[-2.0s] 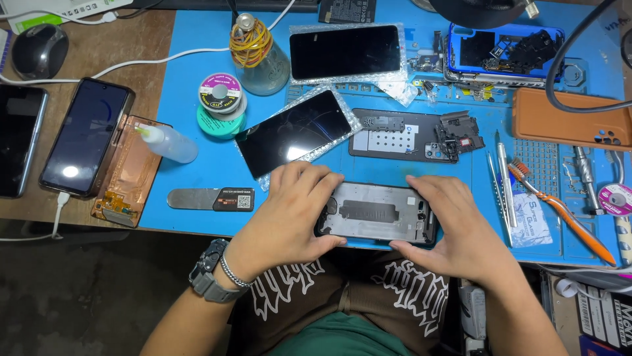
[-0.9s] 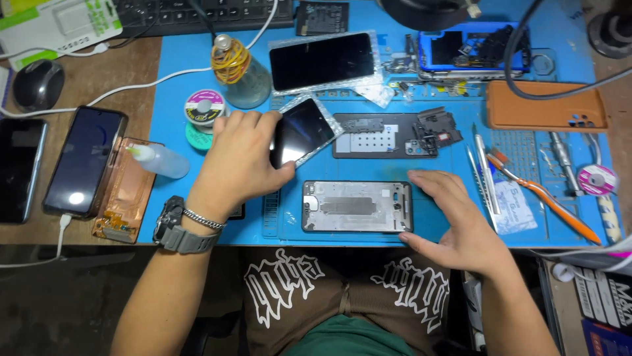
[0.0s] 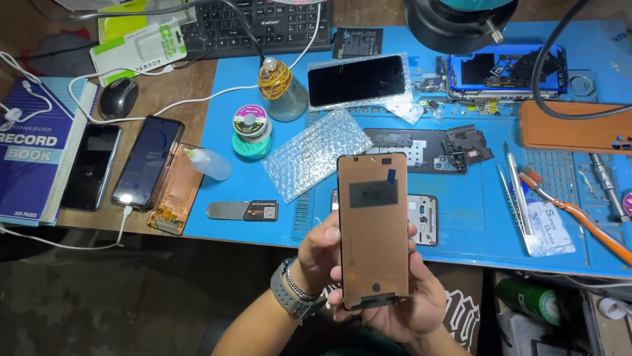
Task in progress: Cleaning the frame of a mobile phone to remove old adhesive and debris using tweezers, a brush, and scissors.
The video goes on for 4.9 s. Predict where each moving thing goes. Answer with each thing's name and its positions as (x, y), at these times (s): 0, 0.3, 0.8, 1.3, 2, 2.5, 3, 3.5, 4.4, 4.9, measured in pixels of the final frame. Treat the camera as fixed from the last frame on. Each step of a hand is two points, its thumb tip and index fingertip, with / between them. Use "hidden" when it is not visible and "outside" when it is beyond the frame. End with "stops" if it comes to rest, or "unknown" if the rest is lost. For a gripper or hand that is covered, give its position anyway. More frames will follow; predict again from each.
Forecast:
phone frame with grey metal interior: (417, 219) (417, 219) (417, 219) (380, 214) (385, 217) (369, 213) (388, 205) (387, 204) (381, 198) (367, 192)
black phone screen with copper backing: (373, 229) (376, 239) (426, 228) (448, 214) (480, 207) (538, 197) (473, 231) (455, 230) (424, 199) (384, 173)
left hand: (336, 229)/(392, 200) (340, 241)/(381, 220) (326, 207)/(330, 199) (348, 251)/(349, 190) (341, 251)/(353, 200) (337, 245)/(344, 185) (370, 250)/(364, 162) (373, 251)/(371, 162) (369, 234)/(364, 157) (367, 201)/(359, 142)
right hand: (417, 253)/(352, 235) (422, 266)/(354, 242) (467, 262)/(396, 238) (490, 251)/(421, 217) (520, 241)/(464, 203) (490, 255)/(508, 195) (438, 255)/(469, 207) (430, 255)/(457, 211) (420, 245)/(425, 193) (412, 232)/(405, 181)

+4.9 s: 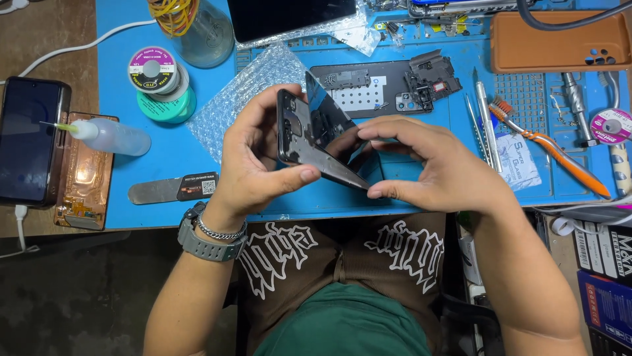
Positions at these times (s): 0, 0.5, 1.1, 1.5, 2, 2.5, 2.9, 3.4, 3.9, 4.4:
phone frame with grey metal interior: (314, 156) (316, 153) (320, 161) (325, 167) (324, 169) (342, 192) (338, 231) (360, 242) (354, 242) (350, 234)
black phone screen with copper backing: (334, 129) (329, 129) (328, 137) (328, 145) (326, 151) (342, 194) (339, 234) (360, 253) (353, 252) (350, 245)
left hand: (315, 169)/(297, 91) (310, 153)/(291, 80) (314, 160)/(295, 84) (316, 173)/(300, 88) (314, 189)/(300, 91) (294, 221)/(304, 133) (279, 220)/(305, 185) (289, 249)/(307, 218) (288, 238)/(299, 217) (288, 235)/(294, 215)
right hand: (373, 196)/(362, 135) (371, 190)/(356, 136) (370, 197)/(354, 141) (370, 204)/(347, 150) (367, 213)/(344, 157) (375, 222)/(366, 191) (388, 271)/(412, 197) (408, 269)/(404, 257) (412, 270)/(400, 259) (423, 243)/(393, 245)

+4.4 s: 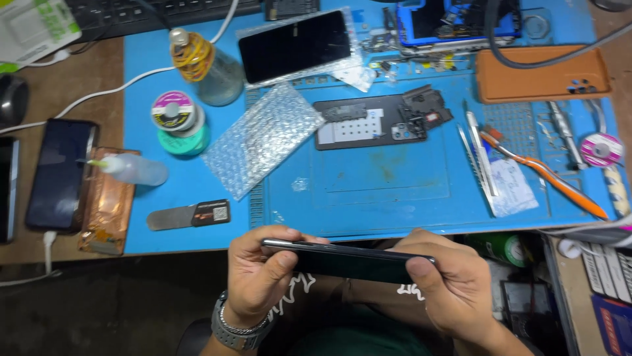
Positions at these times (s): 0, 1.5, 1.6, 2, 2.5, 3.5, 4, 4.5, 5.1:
phone frame with grey metal interior: (348, 252) (324, 235) (323, 239) (343, 262) (352, 271) (356, 233) (360, 241) (361, 236) (375, 241)
black phone screen with copper backing: (348, 263) (323, 241) (323, 244) (315, 244) (325, 255) (354, 230) (358, 238) (358, 231) (374, 237)
left hand: (291, 254)/(296, 235) (270, 223)/(269, 204) (269, 228)/(267, 206) (275, 237)/(275, 219) (293, 240)/(296, 223) (312, 244)/(331, 223) (314, 252)/(322, 218) (297, 249)/(317, 216) (318, 289)/(314, 224)
right hand: (415, 261)/(390, 263) (381, 262)/(380, 272) (380, 269)/(369, 249) (351, 289)/(357, 244) (358, 299)/(355, 254) (394, 216)/(369, 149) (403, 227)/(379, 164) (407, 225)/(391, 170) (451, 217)/(388, 176)

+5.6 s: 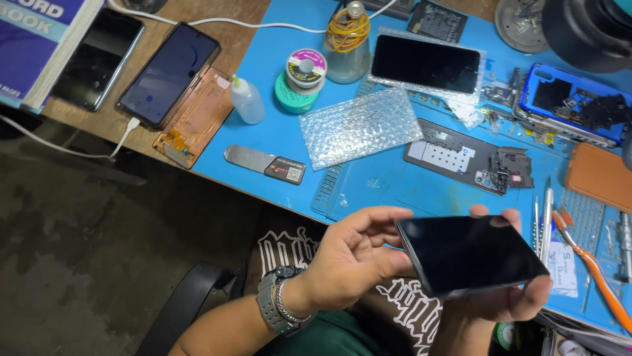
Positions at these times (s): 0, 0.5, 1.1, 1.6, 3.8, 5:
phone frame with grey metal interior: (472, 257) (385, 236) (396, 270) (389, 277) (408, 302) (386, 302)
black phone screen with copper backing: (472, 254) (385, 236) (396, 270) (389, 277) (408, 302) (386, 302)
left hand: (404, 262)/(412, 214) (381, 197)/(381, 174) (413, 258)/(415, 242) (404, 271)/(402, 248) (427, 290)/(434, 277) (403, 290)/(401, 282)
right hand: (549, 286)/(518, 216) (379, 330)/(446, 309) (614, 321)/(619, 310) (572, 339)/outside outside outside/(498, 330)

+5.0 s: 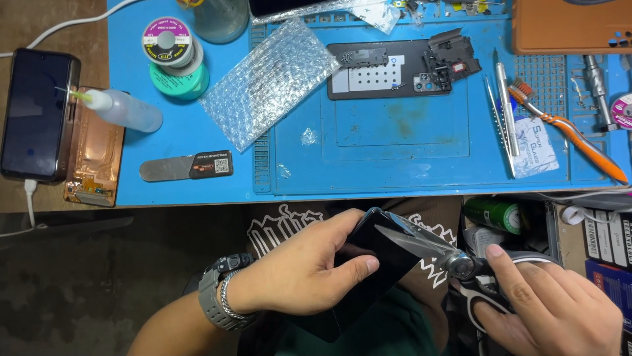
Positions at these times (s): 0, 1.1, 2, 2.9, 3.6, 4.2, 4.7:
phone frame with grey metal interior: (363, 277) (361, 273) (353, 274) stops
black phone screen with copper backing: (363, 277) (361, 273) (353, 274) stops
scissors with black and white handles: (460, 266) (465, 261) (468, 264) (489, 252) (459, 262) (444, 267) (452, 260)
left hand: (375, 259)/(376, 248) (367, 257)/(362, 249) (359, 261)/(366, 246) (356, 257)/(373, 240) (360, 252)/(369, 212) (365, 270)/(377, 235) (359, 259)/(372, 217)
right hand: (480, 285)/(493, 250) (489, 286)/(492, 240) (484, 292)/(485, 303) (477, 289)/(518, 225) (450, 283)/(484, 235) (438, 290)/(463, 236) (444, 280)/(475, 226)

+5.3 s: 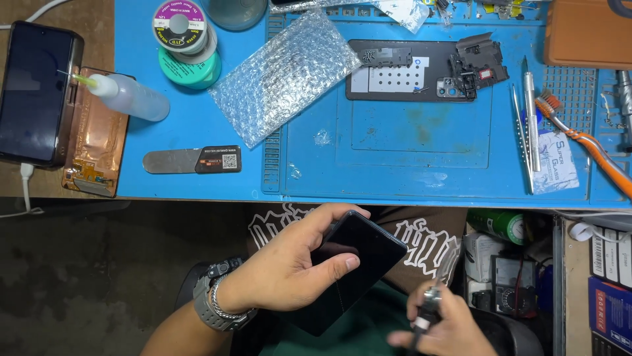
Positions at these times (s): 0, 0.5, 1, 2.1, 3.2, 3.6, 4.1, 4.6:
phone frame with grey metal interior: (346, 272) (340, 264) (341, 272) (357, 295) (350, 292) stops
black phone screen with copper backing: (346, 272) (340, 264) (341, 272) (357, 295) (350, 292) stops
scissors with black and white handles: (430, 302) (436, 333) (427, 336) (450, 296) (449, 298) (455, 295) (457, 292) (458, 285)
left hand: (354, 258)/(368, 215) (345, 251)/(358, 208) (347, 262)/(361, 218) (348, 290)/(388, 237) (333, 285)/(374, 250) (337, 284)/(374, 247) stops
right hand: (391, 332)/(418, 309) (409, 346)/(400, 323) (449, 355)/(411, 313) (463, 330)/(483, 273) (466, 326)/(490, 281) (468, 323)/(492, 280) (472, 322)/(493, 278) (479, 316)/(497, 278)

